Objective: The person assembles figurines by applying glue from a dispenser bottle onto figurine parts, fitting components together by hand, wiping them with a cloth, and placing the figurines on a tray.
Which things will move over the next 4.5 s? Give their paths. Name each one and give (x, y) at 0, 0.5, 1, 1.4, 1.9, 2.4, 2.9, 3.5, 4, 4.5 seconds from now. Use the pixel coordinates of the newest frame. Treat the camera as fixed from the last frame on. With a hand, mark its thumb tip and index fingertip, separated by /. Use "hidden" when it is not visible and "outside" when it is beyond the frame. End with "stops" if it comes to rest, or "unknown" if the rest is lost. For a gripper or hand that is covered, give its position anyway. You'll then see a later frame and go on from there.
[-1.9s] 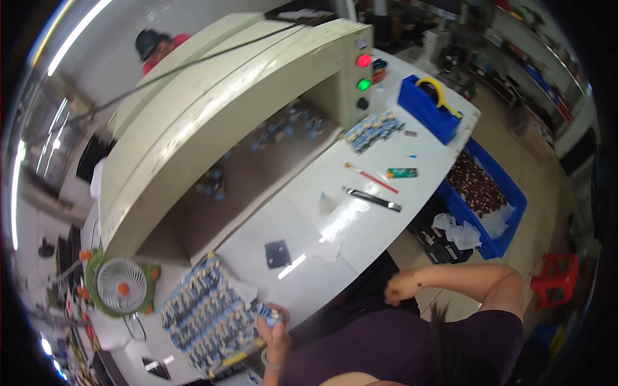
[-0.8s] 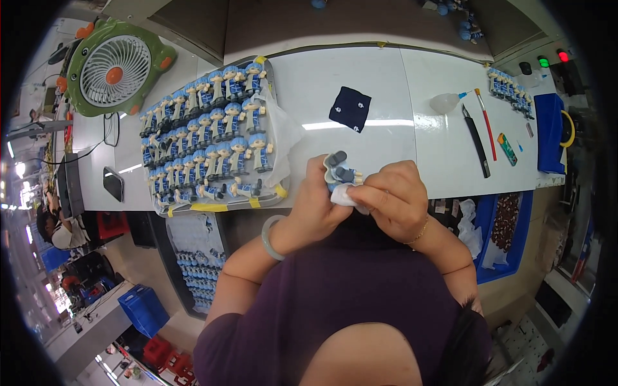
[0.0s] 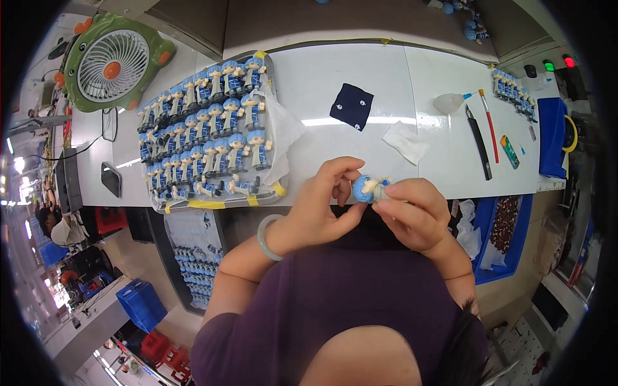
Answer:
blue-haired figurine: (373, 189) (378, 195) (371, 205) (371, 197) (351, 194) (353, 195) (349, 198) (359, 189) (363, 194) (364, 195)
glue bottle with blue nozzle: (449, 102) (449, 102) (449, 102) (449, 102) (449, 101) (453, 126) (419, 180) (414, 193) (424, 201) (421, 199)
left hand: (361, 203)/(362, 165) (362, 211)/(371, 176) (362, 226)/(372, 198) (364, 224)/(369, 169) (367, 225)/(351, 171) (357, 218)/(353, 170) (347, 209)/(344, 178) (363, 224)/(356, 189) (366, 231)/(360, 195) (363, 230)/(358, 190)
right hand: (380, 212)/(384, 200) (384, 215)/(388, 210) (384, 215)/(385, 211) (383, 200)/(376, 192) (448, 106)/(473, 84) (440, 125)/(441, 112) (407, 187)/(406, 168) (405, 198)/(405, 178) (433, 200)/(423, 183) (434, 197)/(419, 184)

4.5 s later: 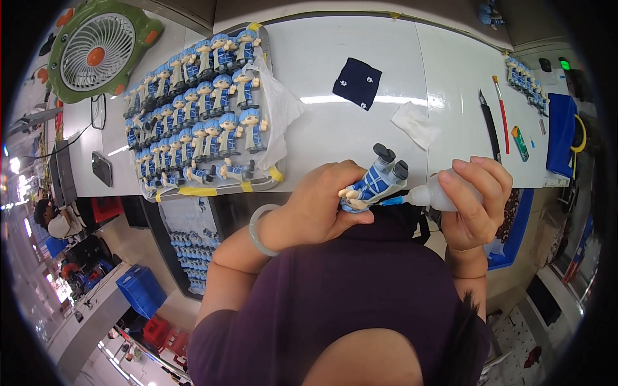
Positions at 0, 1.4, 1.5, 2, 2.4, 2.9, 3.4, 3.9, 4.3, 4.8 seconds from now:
blue-haired figurine: (374, 183) (357, 180) (358, 180) (370, 183) (371, 182) (372, 177) (376, 179) (387, 196) (377, 202) (376, 203)
glue bottle with blue nozzle: (439, 193) (450, 186) (448, 187) (449, 198) (448, 197) (462, 175) (463, 90) stops
left hand: (371, 223)/(368, 178) (351, 230)/(363, 177) (349, 231)/(364, 178) (346, 227)/(369, 179) (347, 228)/(370, 180) (349, 219)/(371, 174) (347, 207)/(363, 175) (365, 218)/(374, 176) (359, 221)/(366, 184) (359, 224)/(361, 184)
right hand: (450, 190)/(438, 175) (440, 179)/(449, 163) (440, 180)/(448, 164) (458, 200)/(445, 182) (454, 195)/(443, 183) (463, 163)/(465, 148) (437, 152)/(467, 119) (397, 207)/(403, 189) (388, 214)/(390, 200) (380, 213)/(391, 194)

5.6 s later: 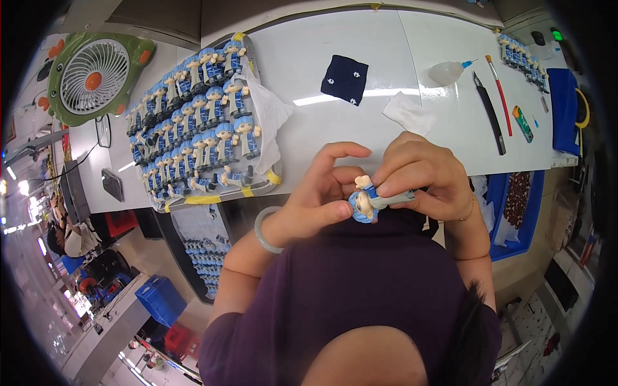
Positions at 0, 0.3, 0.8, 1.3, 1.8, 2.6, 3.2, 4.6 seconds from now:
blue-haired figurine: (377, 199) (354, 181) (334, 188) (115, 160) (142, 140) hidden hidden hidden
left hand: (353, 218)/(359, 151) (353, 223)/(363, 173) (350, 234)/(354, 189) (106, 158)/(107, 145) (154, 138)/(145, 135) (151, 157)/(145, 154) (156, 164)/(144, 139) (336, 106)/(344, 122)
right hand: (396, 202)/(382, 184) (455, 104)/(481, 65) (428, 80)/(442, 48) (438, 82)/(445, 54) (439, 81)/(444, 55) (438, 80)/(443, 54) (432, 85)/(442, 57) (431, 151)/(466, 118)

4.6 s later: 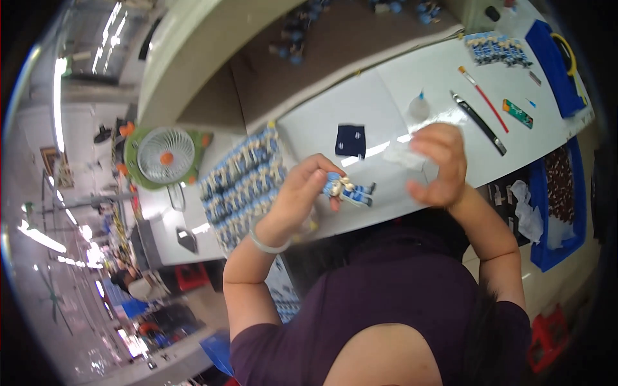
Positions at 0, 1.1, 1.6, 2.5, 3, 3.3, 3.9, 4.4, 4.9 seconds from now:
blue-haired figurine: (348, 190) (368, 228) (370, 220) (340, 209) (332, 217) (331, 230) (331, 229) (336, 227) (338, 227)
glue bottle with blue nozzle: (419, 108) (419, 108) (419, 108) (419, 108) (416, 112) (400, 186) (404, 205) (404, 207) (399, 208)
left hand: (321, 168)/(339, 175) (340, 222)/(367, 210) (365, 231)/(362, 203) (355, 230)/(365, 211) (354, 242)/(344, 210) (344, 257)/(338, 226) (339, 261)/(338, 226) (344, 258)/(345, 219) (347, 257)/(347, 216)
right hand: (404, 178)/(412, 144) (375, 256)/(376, 229) (377, 244)/(379, 217) (402, 153)/(404, 115) (409, 126)/(409, 111) (399, 198)/(388, 177) (415, 203)/(392, 193) (421, 207)/(394, 197) (407, 209)/(388, 201)

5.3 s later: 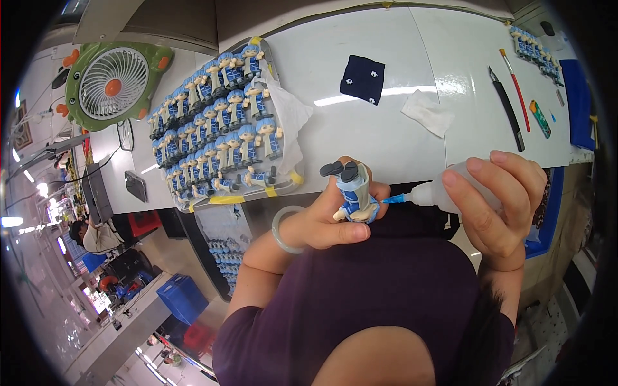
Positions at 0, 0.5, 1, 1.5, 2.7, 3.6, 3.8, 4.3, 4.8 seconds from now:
blue-haired figurine: (354, 194) (351, 188) (342, 186) (343, 172) (343, 185) (346, 195) (351, 198) (357, 192) (389, 196)
glue bottle with blue nozzle: (452, 191) (471, 113) (447, 64) stops
green lighter: (540, 118) (540, 118) (540, 118) (545, 107) (469, 53) (535, 99) (532, 95) (534, 101) (534, 101)
left hand: (367, 239)/(367, 180) (366, 233)/(361, 186) (346, 217)/(352, 183) (346, 204)/(356, 177) (344, 216)/(354, 182) (364, 240)/(359, 188) (367, 247)/(364, 192) (363, 252)/(371, 187) (358, 196)/(397, 195)
right hand: (452, 191)/(445, 182) (462, 118)/(463, 95) (465, 84)/(473, 55) (537, 113)/(539, 103) (481, 45)/(471, 59) (533, 90)/(535, 90) (536, 90)/(542, 84) (427, 183)/(430, 164) (405, 211)/(393, 178)

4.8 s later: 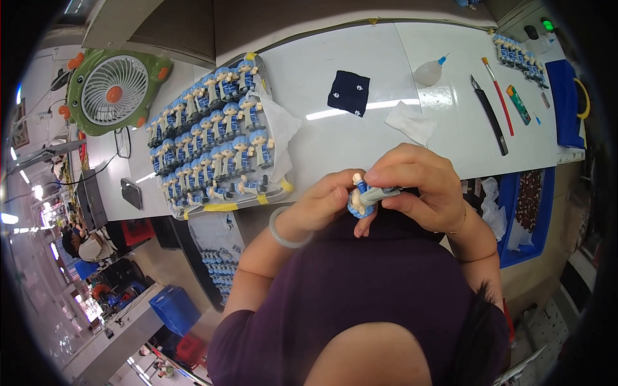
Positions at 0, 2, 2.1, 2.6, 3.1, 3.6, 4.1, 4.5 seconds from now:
blue-haired figurine: (369, 197) (366, 173) (367, 172) (383, 179) (381, 183) (367, 179) (354, 175) (356, 190)
glue bottle with blue nozzle: (429, 72) (420, 185) (421, 183) (430, 148) (415, 138) (432, 173) (428, 179) (427, 181)
left hand: (340, 197)/(379, 198) (358, 202)/(354, 165) (365, 202)/(356, 165) (373, 195)/(371, 176) (378, 214)/(379, 178) (375, 199)/(361, 167) (367, 203)/(364, 167) (368, 202)/(359, 173)
right hand: (384, 210)/(371, 180) (416, 189)/(413, 171) (422, 185)/(417, 166) (406, 173)/(417, 142) (394, 181)/(399, 141) (418, 197)/(420, 169) (414, 198)/(416, 173) (417, 192)/(420, 169)

